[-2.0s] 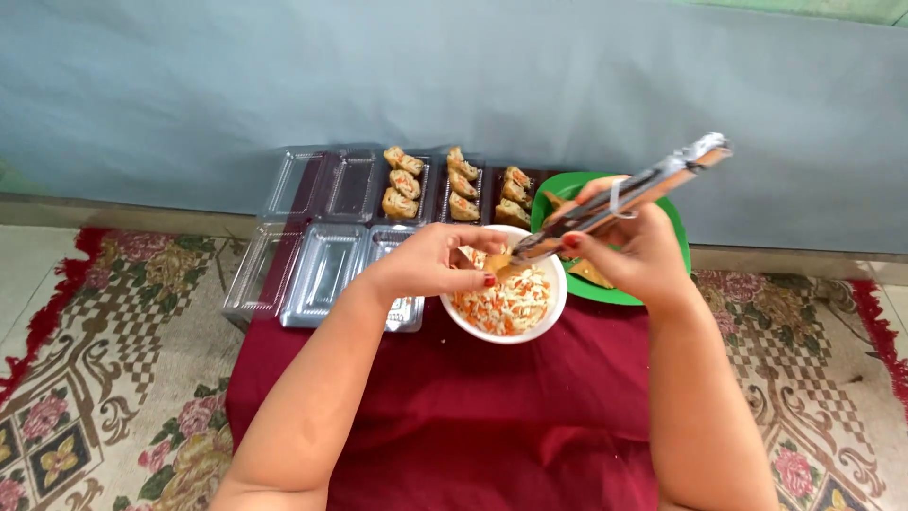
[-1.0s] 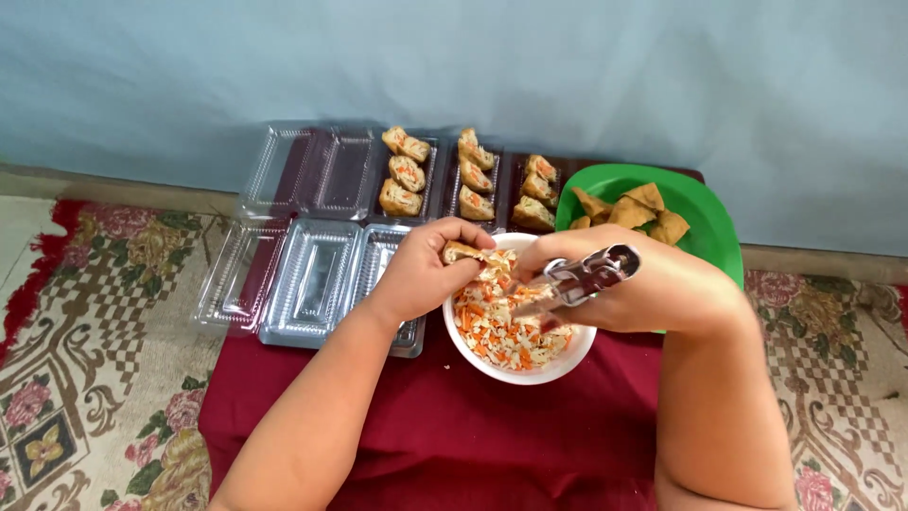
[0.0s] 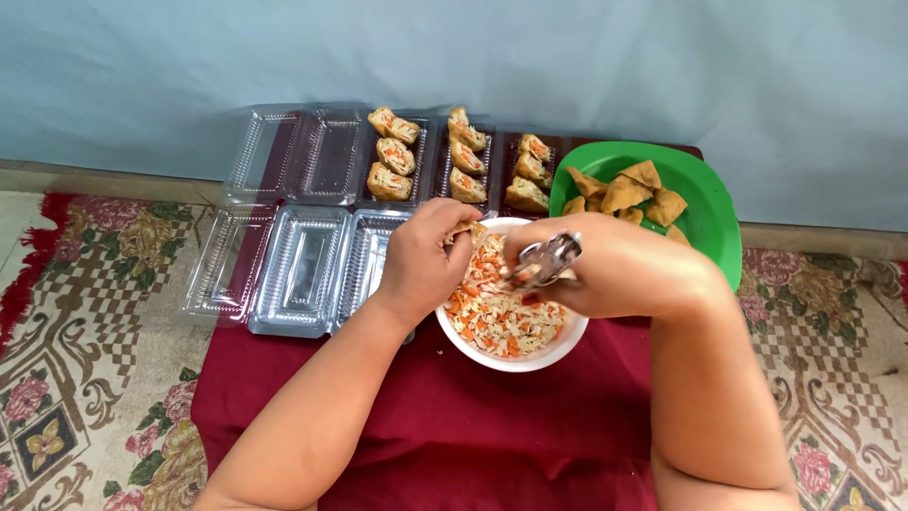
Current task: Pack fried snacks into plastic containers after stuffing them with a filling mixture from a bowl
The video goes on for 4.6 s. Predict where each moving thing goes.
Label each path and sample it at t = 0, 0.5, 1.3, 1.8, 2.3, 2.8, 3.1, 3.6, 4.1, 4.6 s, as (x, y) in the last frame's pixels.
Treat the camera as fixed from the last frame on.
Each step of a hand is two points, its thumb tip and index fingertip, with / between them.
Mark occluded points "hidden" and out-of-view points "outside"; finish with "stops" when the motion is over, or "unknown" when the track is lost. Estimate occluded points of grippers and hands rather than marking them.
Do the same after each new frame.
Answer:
metal tongs: (539, 264) (587, 254) (550, 247) (595, 229) (587, 215) (536, 216) (553, 208) (619, 223) (548, 241) (621, 223)
fried tofu triangle: (463, 231) (459, 227) (459, 222) (459, 218) (459, 211) (464, 215) stops
left hand: (462, 234)/(480, 221) (455, 235)/(472, 207) (459, 227)/(474, 207) (459, 218)/(470, 196) (463, 229)/(464, 189) (470, 230)/(468, 190) (467, 234)/(471, 195) (471, 241)/(475, 202) (466, 242)/(472, 200) (456, 219)/(463, 182)
right hand: (551, 298)/(510, 261) (561, 290)/(545, 262) (552, 293)/(531, 268) (571, 267)/(555, 238) (566, 256)/(549, 233) (529, 261)/(517, 237) (536, 248)/(525, 221) (572, 273)/(558, 227) (540, 282)/(525, 251) (575, 274)/(568, 226)

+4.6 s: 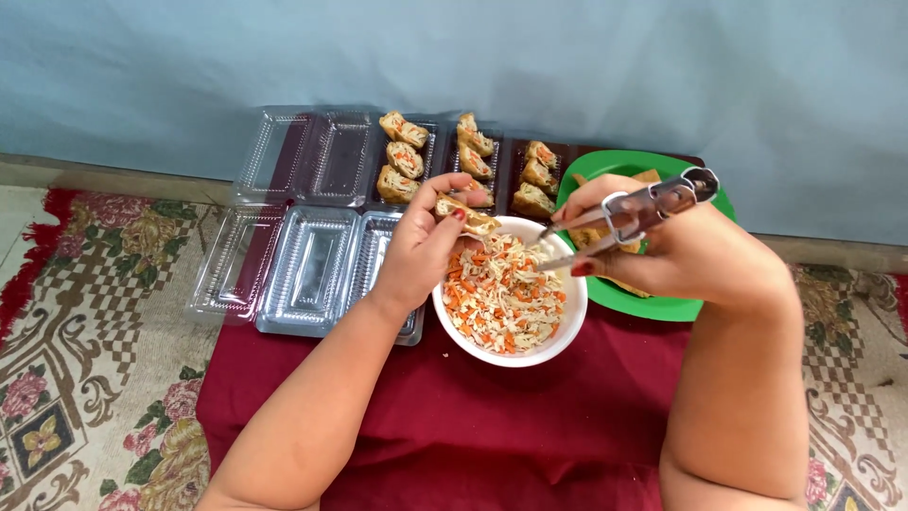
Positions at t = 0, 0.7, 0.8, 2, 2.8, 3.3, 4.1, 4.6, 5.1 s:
metal tongs: (624, 220) (577, 248) (555, 262) (646, 152) (652, 173) (649, 182) (660, 181) (669, 178) (679, 209)
fried tofu triangle: (467, 217) (463, 220) (465, 216) (479, 215) (481, 222) (483, 224) (483, 227) (488, 233) (475, 238)
left hand: (461, 217)/(468, 181) (459, 216)/(461, 176) (463, 222)/(467, 174) (494, 256)/(479, 182) (492, 255)/(478, 186) (493, 269)/(497, 194) (482, 264)/(486, 187) (483, 273)/(495, 195) (477, 249)/(492, 207)
right hand: (579, 270)/(572, 223) (563, 284)/(543, 250) (548, 291)/(523, 256) (570, 190)/(605, 146) (567, 212)/(603, 167) (564, 229)/(597, 170) (586, 233)/(609, 174) (587, 229)/(609, 178) (612, 274)/(614, 216)

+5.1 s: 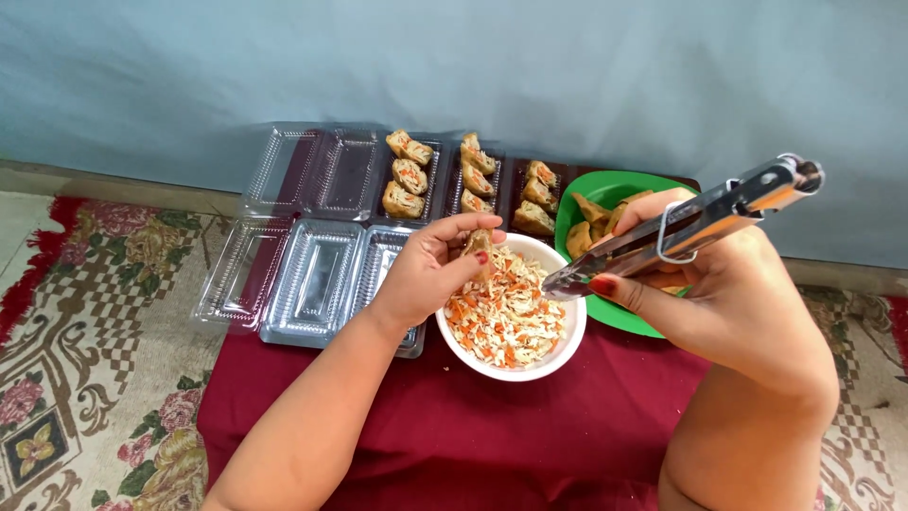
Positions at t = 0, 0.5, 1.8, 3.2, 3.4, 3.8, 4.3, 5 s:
metal tongs: (678, 230) (647, 242) (592, 209) (603, 202) (586, 217) (702, 216) (677, 228) (546, 240)
fried tofu triangle: (478, 253) (474, 245) (472, 233) (480, 239) (478, 240) (481, 241) (472, 254) (471, 235)
left hand: (481, 263)/(495, 223) (470, 265)/(489, 217) (478, 256)/(475, 187) (479, 273)/(493, 205) (481, 271)/(494, 204) (477, 257)/(483, 199) (461, 248)/(477, 218) (474, 261)/(471, 190)
right hand: (614, 292)/(615, 235) (594, 301)/(587, 257) (556, 254)/(563, 209) (538, 228)/(571, 191) (528, 243)/(559, 202) (601, 266)/(649, 188) (600, 286)/(619, 214) (527, 279)/(535, 264)

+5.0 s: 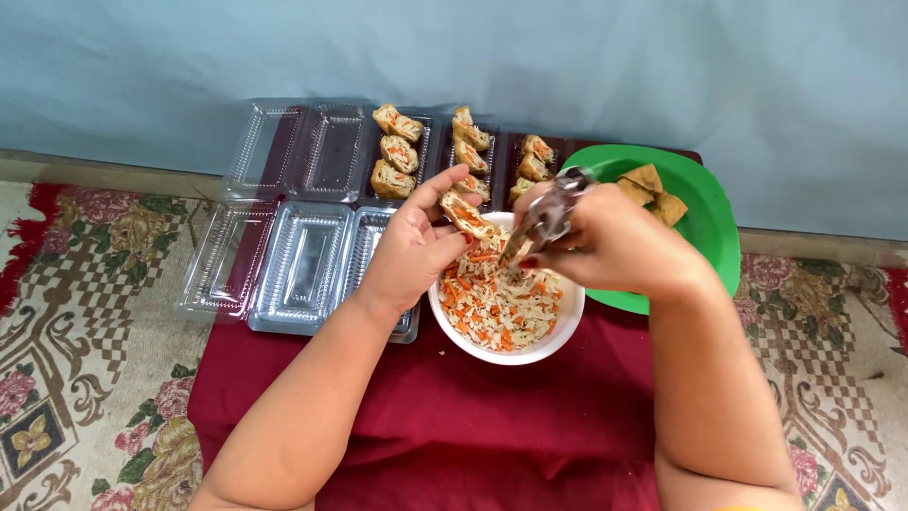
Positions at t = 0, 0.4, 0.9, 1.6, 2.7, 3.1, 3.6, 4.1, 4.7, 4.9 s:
metal tongs: (543, 220) (623, 209) (560, 234) (663, 175) (710, 173) (607, 210) (608, 205) (698, 186) (644, 177) (672, 172)
fried tofu triangle: (465, 216) (469, 215) (470, 218) (474, 222) (467, 227) (466, 223) (465, 216) (486, 234) stops
left hand: (469, 243)/(464, 168) (469, 239)/(466, 170) (469, 241)/(468, 171) (479, 255)/(477, 181) (464, 236)/(475, 197) (460, 231)/(469, 186) (465, 245)/(464, 175) (481, 265)/(493, 193) (478, 266)/(495, 196) (474, 253)/(493, 195)
right hand: (523, 260)/(532, 245) (587, 262)/(571, 195) (539, 279)/(534, 237) (571, 222)/(611, 163) (614, 225)/(663, 156) (566, 267)/(560, 212) (569, 253)/(563, 214) (606, 244)/(638, 178) (566, 224)/(602, 163) (583, 221)/(628, 157)

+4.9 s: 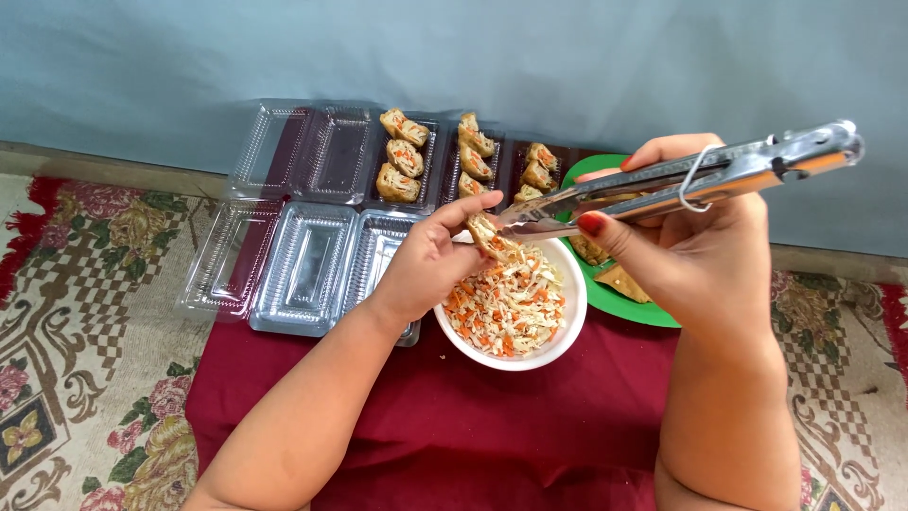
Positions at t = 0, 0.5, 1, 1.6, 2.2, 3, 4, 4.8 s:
metal tongs: (684, 180) (730, 188) (680, 207) (583, 206) (591, 213) (654, 163) (684, 170) (660, 184)
fried tofu triangle: (488, 237) (477, 233) (474, 234) (476, 224) (470, 221) (482, 232) stops
left hand: (479, 257)/(499, 199) (475, 254)/(488, 206) (466, 239)/(483, 206) (462, 248)/(479, 184) (464, 243)/(475, 182) (467, 254)/(491, 195) (472, 246)/(476, 216) (473, 249)/(480, 217)
right hand: (592, 228)/(639, 165) (618, 237)/(680, 165) (609, 267)/(624, 192) (560, 254)/(556, 230) (560, 261)/(552, 232) (598, 209)/(627, 155) (617, 230)/(649, 158) (590, 240)/(624, 171)

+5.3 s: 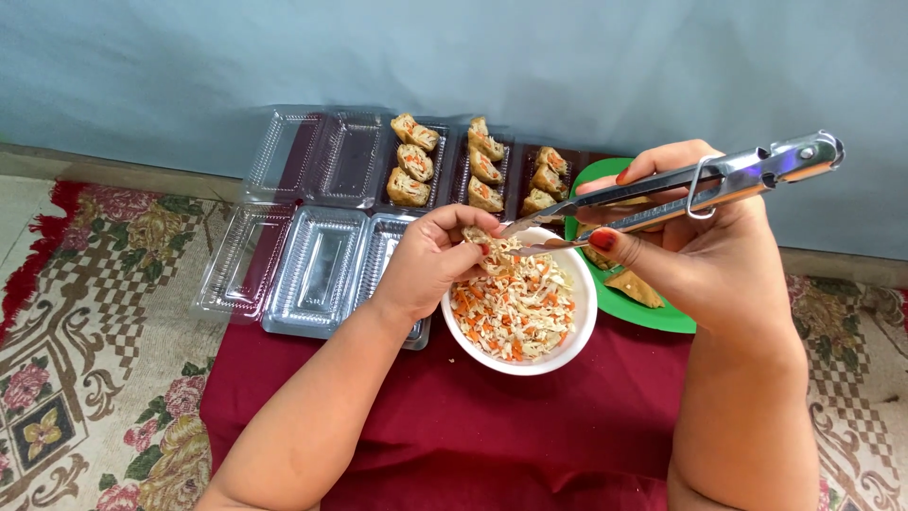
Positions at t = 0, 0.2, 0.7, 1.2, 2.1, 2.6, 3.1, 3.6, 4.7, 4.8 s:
metal tongs: (678, 193) (673, 197) (701, 198) (595, 222) (707, 198) (617, 282) (613, 288) (556, 256) (641, 255) (638, 254)
fried tofu triangle: (485, 246) (482, 246) (480, 239) (469, 230) (484, 233) stops
left hand: (480, 252)/(492, 226) (476, 253)/(485, 234) (474, 250)/(484, 225) (468, 240)/(472, 205) (476, 255)/(490, 200) (460, 231)/(488, 204) (467, 225)/(484, 196) (467, 224)/(486, 198) (472, 242)/(493, 205) (473, 240)/(493, 204)
right hand: (600, 248)/(634, 181) (598, 252)/(630, 185) (617, 253)/(652, 183) (573, 274)/(562, 240) (616, 238)/(663, 182) (544, 269)/(582, 255) (588, 308)/(569, 267) (554, 286)/(531, 253) (569, 270)/(590, 229) (570, 268)/(583, 227)

